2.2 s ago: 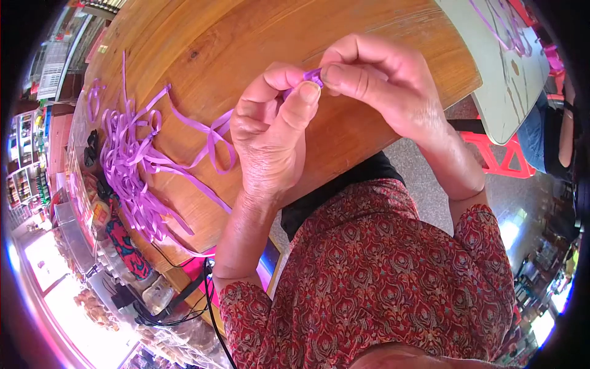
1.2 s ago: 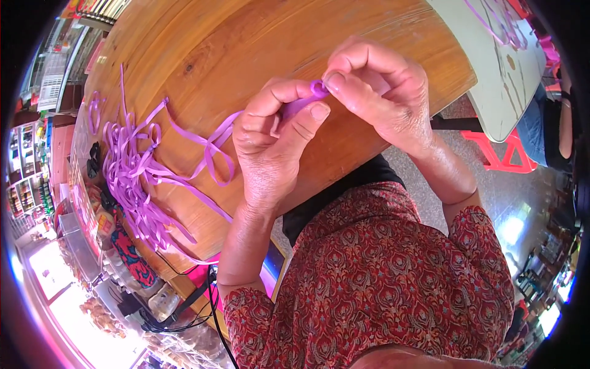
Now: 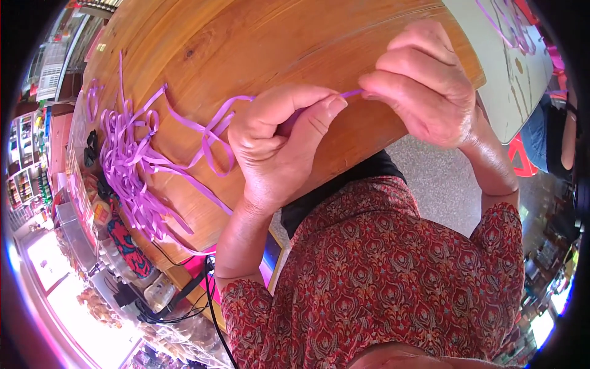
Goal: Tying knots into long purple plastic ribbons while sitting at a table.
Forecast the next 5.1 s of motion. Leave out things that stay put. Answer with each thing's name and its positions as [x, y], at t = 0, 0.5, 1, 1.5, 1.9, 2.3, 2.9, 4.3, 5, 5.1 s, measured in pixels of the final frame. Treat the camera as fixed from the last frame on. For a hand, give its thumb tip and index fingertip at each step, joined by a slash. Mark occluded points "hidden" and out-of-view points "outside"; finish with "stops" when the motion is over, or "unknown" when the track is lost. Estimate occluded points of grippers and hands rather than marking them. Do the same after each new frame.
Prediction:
purple ribbon with clasp ends: [224, 113] [314, 72] [304, 75] [312, 71] [321, 52] [304, 59] [413, 10] [358, 77] [361, 94] [357, 112]
left hand: [336, 101]/[333, 99] [225, 101]/[209, 79] [267, 128]/[245, 112] [308, 79]/[299, 70] [332, 60]/[322, 44] [252, 103]/[243, 100] [132, 167]/[134, 159] [481, 136]/[477, 115] [257, 83]/[248, 77] [250, 52]/[239, 56]
right hand: [375, 105]/[372, 78] [442, 7]/outside [346, 4]/outside [329, 69]/[314, 56] [348, 44]/[330, 32] [427, 18]/[418, 6] [501, 20]/[496, 8] [496, 120]/[502, 110] [513, 63]/[513, 45] [517, 56]/[520, 37]

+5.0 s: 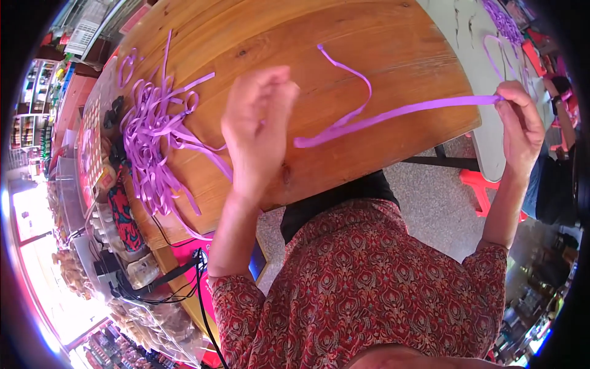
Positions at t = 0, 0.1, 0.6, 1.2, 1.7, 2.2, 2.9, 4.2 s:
purple ribbon with clasp ends: [378, 119] [372, 132] [376, 131] [398, 122] [377, 127] [386, 124] [385, 104] [389, 140]
left hand: [307, 89]/[300, 83] [302, 66]/[291, 66] [326, 40]/[317, 41] [372, 65]/[382, 51] [360, 86]/[366, 73] [387, 107]/[391, 80] [387, 118]/[389, 100] [383, 149]/[380, 131]
right hand: [503, 105]/[503, 90] [507, 99]/[510, 83] [471, 88]/[475, 70] [453, 80]/[450, 63] [411, 90]/[407, 59] [410, 98]/[411, 58] [405, 119]/[392, 68] [396, 131]/[401, 129]

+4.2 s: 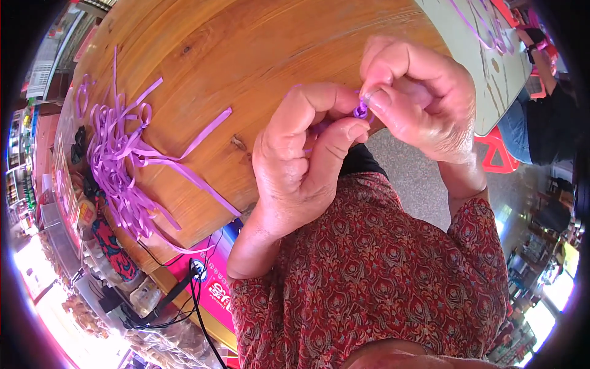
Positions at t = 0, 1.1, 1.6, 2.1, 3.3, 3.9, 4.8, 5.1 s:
purple ribbon with clasp ends: [360, 111] [322, 104] [328, 93] [316, 96] [313, 86] [319, 99] [329, 124] [369, 112]
left hand: [355, 122]/[348, 102] [317, 112]/[307, 95] [283, 89]/[281, 56] [261, 104]/[256, 56] [322, 111]/[323, 96] [325, 116]/[323, 101] [164, 99]/[153, 68] [154, 97]/[150, 32]
right hand: [367, 99]/[373, 94] [343, 129]/[341, 114] [351, 85]/[337, 79] [340, 98]/[325, 79] [334, 75]/[325, 49] [333, 80]/[332, 62] [506, 49]/[490, 23] [495, 25]/outside

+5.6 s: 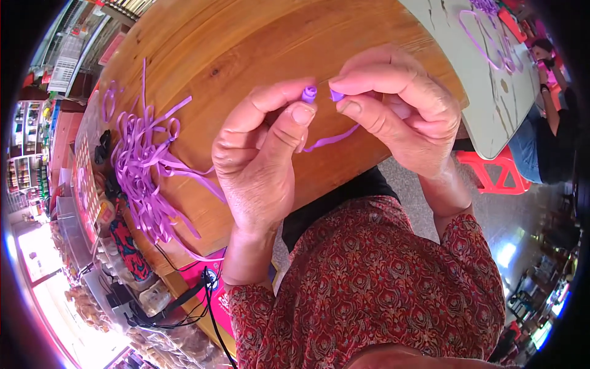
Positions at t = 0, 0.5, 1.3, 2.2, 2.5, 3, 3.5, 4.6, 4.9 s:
purple ribbon with clasp ends: [332, 139] [335, 127] [344, 127] [339, 107] [341, 107] [343, 115] [348, 119] [358, 104] [358, 105]
left hand: [300, 110]/[302, 84] [314, 107]/[321, 97] [327, 105]/[332, 105] [330, 115]/[326, 104] [333, 116]/[331, 105] [338, 121]/[333, 111] [344, 127]/[334, 115] [342, 174]/[354, 141] [352, 171]/[357, 155]
right hand: [345, 106]/[340, 85] [343, 104]/[336, 87] [351, 104]/[348, 87] [350, 108]/[347, 94] [350, 113]/[350, 96] [354, 119]/[352, 100] [357, 124]/[351, 102] [388, 173]/[383, 146] [381, 179]/[381, 163]

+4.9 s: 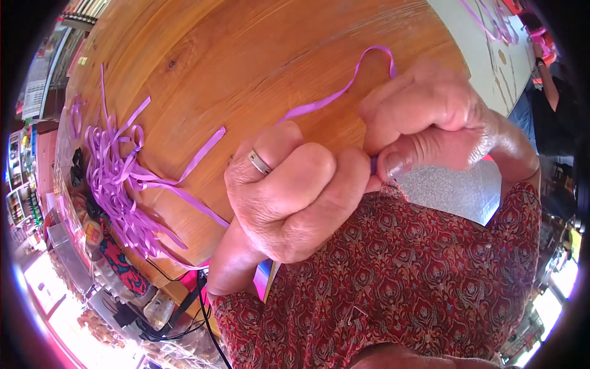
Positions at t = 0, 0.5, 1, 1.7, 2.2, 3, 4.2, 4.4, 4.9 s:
purple ribbon with clasp ends: [348, 87] [353, 77] [292, 103] [304, 99] [298, 100] [300, 97] [314, 104] [323, 102] [329, 89]
left hand: [345, 170]/[352, 155] [346, 147]/[340, 138] [293, 106]/[293, 105] [301, 109]/[296, 101] [315, 110]/[304, 97] [313, 106]/[306, 98] [325, 112]/[331, 109] [329, 117]/[329, 105] [341, 143]/[336, 123]
right hand: [386, 190]/[383, 164] [354, 140]/[365, 156] [353, 119]/[327, 100] [341, 92]/[328, 64] [335, 102]/[325, 81] [332, 103]/[324, 80] [345, 128]/[308, 89] [353, 120]/[313, 76] [376, 140]/[358, 110]

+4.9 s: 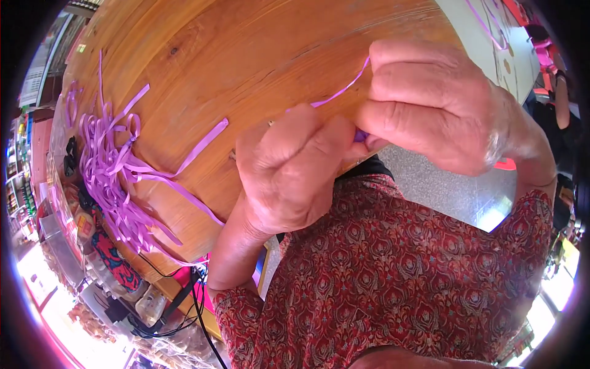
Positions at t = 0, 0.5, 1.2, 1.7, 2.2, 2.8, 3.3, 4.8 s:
purple ribbon with clasp ends: [348, 87] [350, 85] [347, 65] [486, 26] [489, 11] stops
purple ribbon with clasp ends: [176, 174] [176, 174] [176, 174] [176, 174] [176, 174] [122, 166] [77, 173] [163, 114]
left hand: [352, 143]/[351, 123] [348, 155]/[351, 139] [319, 92]/[294, 50] [302, 94]/[305, 71] [366, 135]/[347, 128] [339, 218]/[290, 200] [172, 204]/[131, 206] [115, 114]/[109, 110]
right hand: [389, 142]/[375, 110] [368, 154]/[375, 159] [385, 72]/[375, 68] unknown

